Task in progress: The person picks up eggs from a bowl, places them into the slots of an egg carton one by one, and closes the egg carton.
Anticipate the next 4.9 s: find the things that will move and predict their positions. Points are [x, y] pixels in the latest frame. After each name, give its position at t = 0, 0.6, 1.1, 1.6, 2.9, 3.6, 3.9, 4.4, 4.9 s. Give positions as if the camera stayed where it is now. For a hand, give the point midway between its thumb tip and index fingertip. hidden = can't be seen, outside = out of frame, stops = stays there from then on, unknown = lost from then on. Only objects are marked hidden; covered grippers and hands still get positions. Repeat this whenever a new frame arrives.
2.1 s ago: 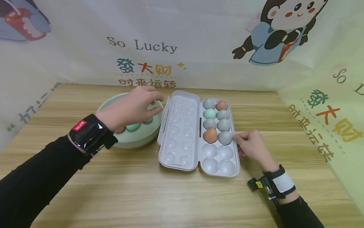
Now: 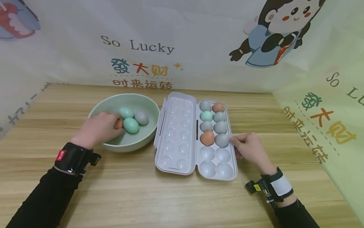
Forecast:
brown egg: [118, 124] [118, 122] [115, 124] [111, 128] [118, 111] [123, 110] [128, 111] [137, 113] [147, 119]
left hand: [120, 127] [119, 125] [118, 128] [114, 130] [123, 113] [127, 112] [131, 114] [140, 116] [149, 122]

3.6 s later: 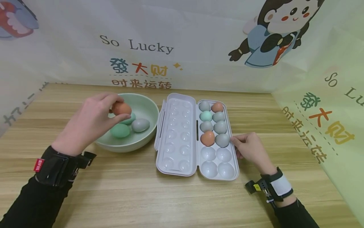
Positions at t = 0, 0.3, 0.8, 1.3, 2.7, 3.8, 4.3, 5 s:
brown egg: [122, 110] [127, 111] [136, 113] [146, 119] hidden hidden [208, 154] [208, 154]
left hand: [126, 112] [130, 114] [139, 116] [148, 122] [205, 143] [208, 151] [190, 126] [123, 122]

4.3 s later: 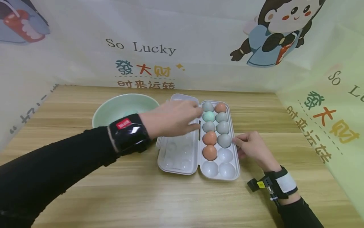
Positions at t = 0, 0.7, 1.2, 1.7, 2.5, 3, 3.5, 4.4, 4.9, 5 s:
mint green egg: [125, 128] [125, 128] [126, 127] [127, 129] [124, 134] [123, 137] [123, 135] [123, 133] [123, 123] [124, 121]
left hand: [191, 124] [127, 121] [130, 126] [135, 130] [130, 127] [131, 135] [130, 132] [128, 131] [129, 122] [130, 120]

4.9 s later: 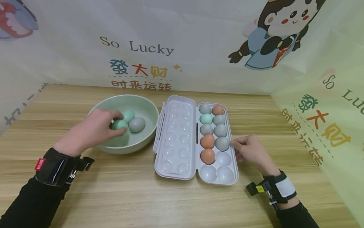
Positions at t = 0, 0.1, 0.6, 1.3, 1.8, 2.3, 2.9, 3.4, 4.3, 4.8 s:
mint green egg: [119, 126] [120, 124] [123, 116] [130, 112] [140, 115] [152, 123] [164, 129] [191, 135] [225, 148] [228, 152]
left hand: [125, 124] [125, 123] [128, 115] [132, 114] [141, 117] [153, 124] [165, 130] [189, 137] [219, 149] [223, 152]

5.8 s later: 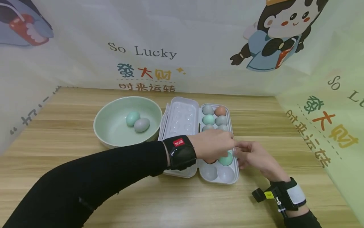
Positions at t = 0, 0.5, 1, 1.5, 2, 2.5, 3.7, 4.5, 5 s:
gray egg: [142, 125] [142, 125] [142, 125] [145, 122] [149, 120] hidden [137, 110] [144, 108] [176, 118]
left hand: [221, 149] [164, 107] [146, 117] [146, 122] [143, 128] [139, 127] [142, 110] [147, 108] [176, 118]

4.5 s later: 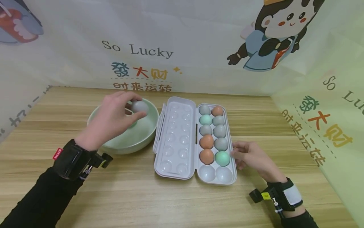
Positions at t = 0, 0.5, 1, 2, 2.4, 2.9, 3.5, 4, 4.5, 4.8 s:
gray egg: [140, 108] [173, 119] [199, 140] [210, 173] [210, 173] [211, 174] [210, 175] [210, 175] [211, 174] [207, 172]
left hand: [143, 108] [173, 118] [197, 139] [204, 163] [202, 165] [204, 169] [201, 168] [200, 168] [204, 167] [189, 160]

